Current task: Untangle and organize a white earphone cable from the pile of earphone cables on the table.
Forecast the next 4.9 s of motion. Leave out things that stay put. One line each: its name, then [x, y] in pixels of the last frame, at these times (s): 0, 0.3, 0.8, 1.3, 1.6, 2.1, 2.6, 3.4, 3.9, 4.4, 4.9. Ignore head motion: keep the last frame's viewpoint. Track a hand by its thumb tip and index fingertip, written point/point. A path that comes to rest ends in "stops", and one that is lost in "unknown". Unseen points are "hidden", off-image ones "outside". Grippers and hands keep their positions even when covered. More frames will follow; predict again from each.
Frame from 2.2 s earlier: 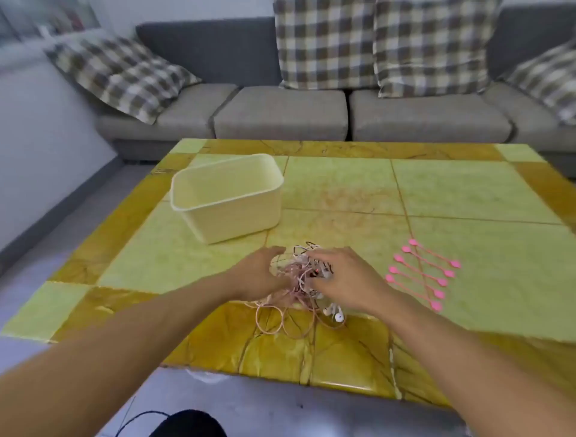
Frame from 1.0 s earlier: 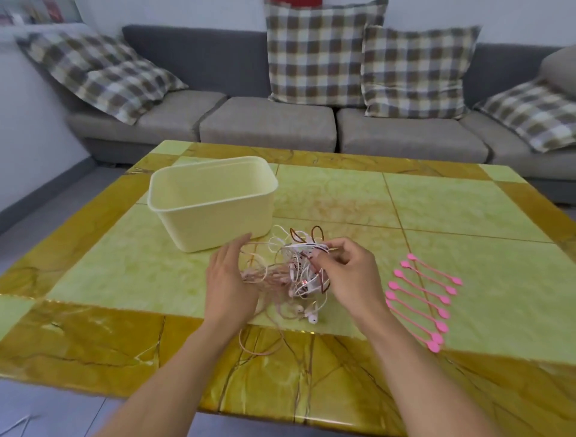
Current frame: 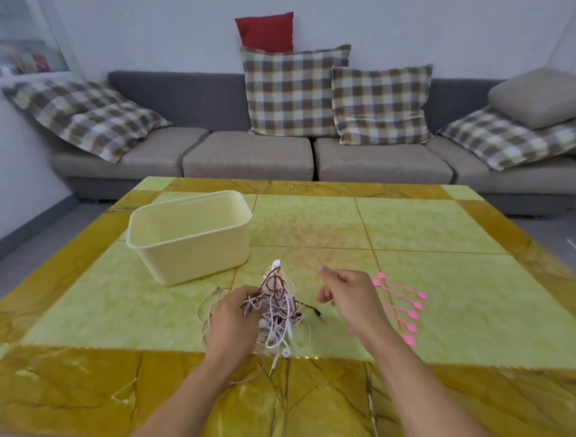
tangled pile of earphone cables: [270, 311] [277, 319] [262, 293] [270, 304] [274, 304] [258, 299] [249, 300] [234, 316] [232, 310] [228, 321] [227, 306]
white earphone cable: hidden hidden [308, 257] [310, 304] [309, 298] [302, 267] [315, 276] [301, 283] [321, 280] [277, 324] [313, 275]
left hand: [262, 306]/[262, 289] [271, 309]/[276, 296] [266, 303]/[224, 279] [233, 298]/[230, 284] [249, 291]/[252, 283] [287, 316]/[271, 275] [236, 306]/[246, 290] [275, 297]/[274, 274] [257, 307]/[258, 293] [261, 292]/[262, 307] [243, 299]/[250, 282]
right hand: [322, 262]/[326, 294] [279, 289]/[285, 279] [331, 236]/[324, 241] [324, 294]/[323, 278] [328, 295]/[330, 264] [311, 256]/[311, 258] [337, 243]/[335, 241] [316, 265]/[309, 264] [358, 262]/[351, 262] [273, 326]/[271, 308] [334, 251]/[328, 258]

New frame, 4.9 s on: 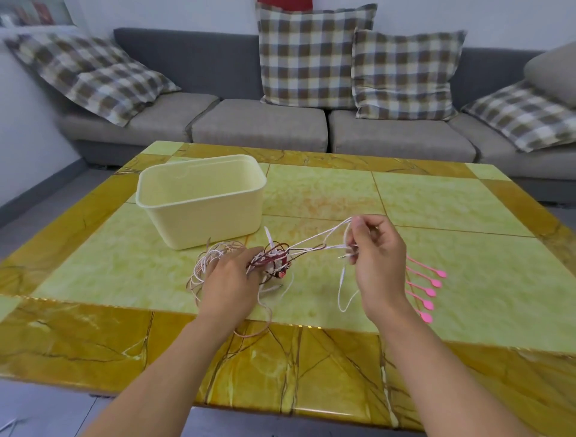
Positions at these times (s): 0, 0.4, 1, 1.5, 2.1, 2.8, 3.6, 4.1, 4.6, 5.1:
tangled pile of earphone cables: [239, 272] [241, 274] [240, 280] [243, 278] [249, 282] [247, 278] [247, 282] [236, 279] stops
white earphone cable: [333, 243] [329, 288] [297, 266] [342, 248] [310, 281] [316, 282] [314, 264] [327, 265] [338, 285] [333, 281]
left hand: [256, 265]/[263, 249] [262, 252]/[268, 256] [275, 247]/[258, 282] [271, 266]/[262, 279] [257, 271]/[246, 233] [257, 269]/[271, 264] [272, 259]/[279, 278] [303, 271]/[285, 285] [286, 266]/[277, 260] [305, 272]/[305, 279]
right hand: [357, 219]/[351, 226] [308, 263]/[319, 255] [298, 256]/[297, 272] [398, 211]/[393, 225] [316, 281]/[319, 287] [326, 256]/[328, 267] [322, 244]/[322, 253] [356, 237]/[351, 252] [345, 246]/[342, 262] [337, 242]/[333, 256]

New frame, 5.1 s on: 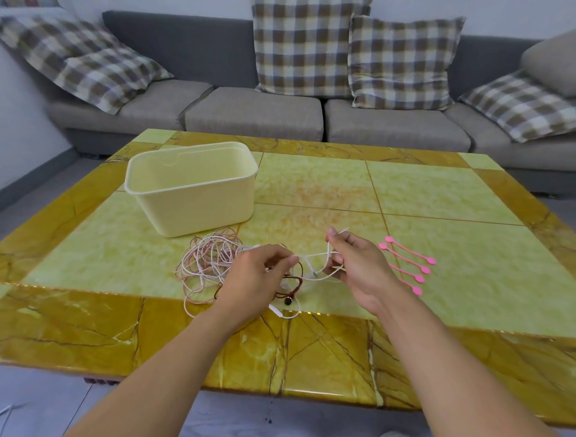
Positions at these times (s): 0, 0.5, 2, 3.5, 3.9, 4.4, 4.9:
white earphone cable: [322, 267] [330, 267] [303, 242] [355, 280] [344, 249] [306, 262] [329, 250]
left hand: [295, 258]/[295, 265] [296, 264]/[282, 268] [262, 254]/[261, 265] [278, 255]/[269, 264] [283, 252]/[282, 243] [278, 250]/[283, 269] [278, 250]/[275, 279]
right hand: [326, 229]/[323, 242] [336, 226]/[337, 240] [317, 233]/[312, 224] [381, 211]/[388, 233] [360, 229]/[374, 213] [311, 261]/[300, 255] [281, 268]/[277, 263]

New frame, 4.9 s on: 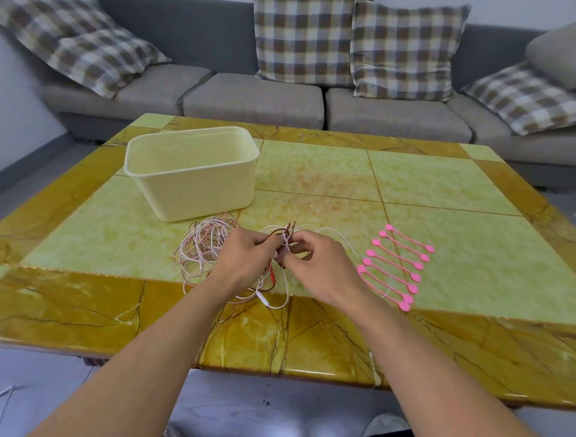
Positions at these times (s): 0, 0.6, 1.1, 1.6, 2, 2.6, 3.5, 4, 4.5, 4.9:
tangled pile of earphone cables: [225, 254] [223, 252] [225, 252] [229, 253] [227, 253] [224, 254] [223, 252] [243, 240] [246, 253] [239, 253]
white earphone cable: [331, 234] [308, 252] [342, 249] [296, 258] [292, 258] [332, 268] [320, 210] [341, 257] [395, 260] [367, 263]
left hand: [279, 235]/[277, 263] [266, 233]/[264, 256] [257, 236]/[253, 260] [277, 236]/[280, 251] [269, 230]/[274, 251] [242, 222]/[246, 239] [268, 263]/[265, 248] [245, 256]/[240, 247] [259, 234]/[266, 226] [271, 246]/[267, 246]
right hand: [283, 252]/[278, 247] [311, 250]/[305, 247] [422, 205]/[415, 199] [294, 257]/[295, 261] [292, 243]/[292, 251] [416, 195]/[406, 197] [330, 199]/[327, 206] [341, 213]/[339, 217] [284, 250]/[293, 235] [283, 231]/[281, 233]

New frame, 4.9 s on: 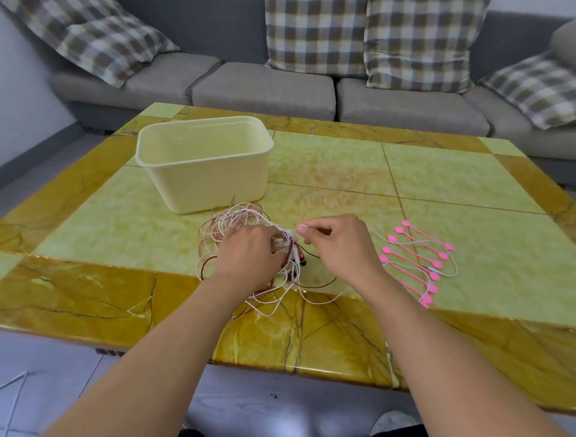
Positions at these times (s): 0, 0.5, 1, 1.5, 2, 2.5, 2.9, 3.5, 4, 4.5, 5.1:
tangled pile of earphone cables: [252, 248] [250, 248] [255, 252] [254, 252] [254, 253] [257, 254] [255, 254] [256, 254] [260, 258] [261, 256] [250, 258]
white earphone cable: [387, 261] [372, 254] [373, 252] [371, 252] [371, 255] [380, 260] [385, 263] [385, 261] [388, 262] [389, 263] [377, 274]
left hand: [285, 241]/[281, 241] [279, 229]/[284, 213] [270, 230]/[273, 219] [267, 229]/[274, 213] [281, 231]/[277, 245] [273, 227]/[271, 230] [292, 243]/[297, 244] [292, 243]/[297, 240] [291, 240]/[299, 240] [296, 245]/[310, 234] [273, 241]/[277, 236]
right hand: [299, 226]/[296, 228] [303, 225]/[299, 228] [318, 212]/[314, 216] [311, 213]/[306, 217] [296, 240]/[308, 238] [297, 246]/[312, 251] [308, 251]/[309, 254] [300, 253]/[310, 254] [302, 250]/[312, 248] [312, 247]/[313, 251] [353, 236]/[359, 219]

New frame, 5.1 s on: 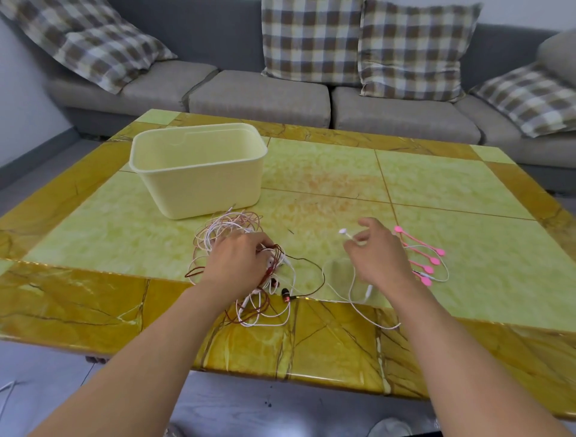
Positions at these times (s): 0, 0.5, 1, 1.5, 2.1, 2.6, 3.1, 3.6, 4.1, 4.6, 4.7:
tangled pile of earphone cables: [243, 263] [242, 263] [247, 267] [252, 250] [251, 263] [244, 252] [239, 252] stops
white earphone cable: [369, 279] [378, 269] [368, 265] [352, 260] [351, 260] [356, 266] [361, 261] [360, 263] [360, 265] [353, 261] [353, 260]
left hand: [266, 246]/[270, 241] [266, 245]/[275, 239] [265, 243]/[274, 233] [246, 251]/[258, 240] [285, 240]/[284, 232] [280, 255]/[281, 245] [289, 245]/[292, 245] [282, 251]/[284, 250] [275, 251]/[282, 249] [283, 242]/[298, 240] [288, 241]/[292, 235]
right hand: [345, 241]/[351, 225] [285, 279]/[285, 284] [288, 264]/[287, 271] [334, 211]/[328, 217] [325, 211]/[320, 215] [315, 220]/[316, 227] [290, 243]/[289, 244] [289, 249]/[289, 251] [304, 236]/[304, 244] [303, 224]/[299, 230] [305, 224]/[301, 230]

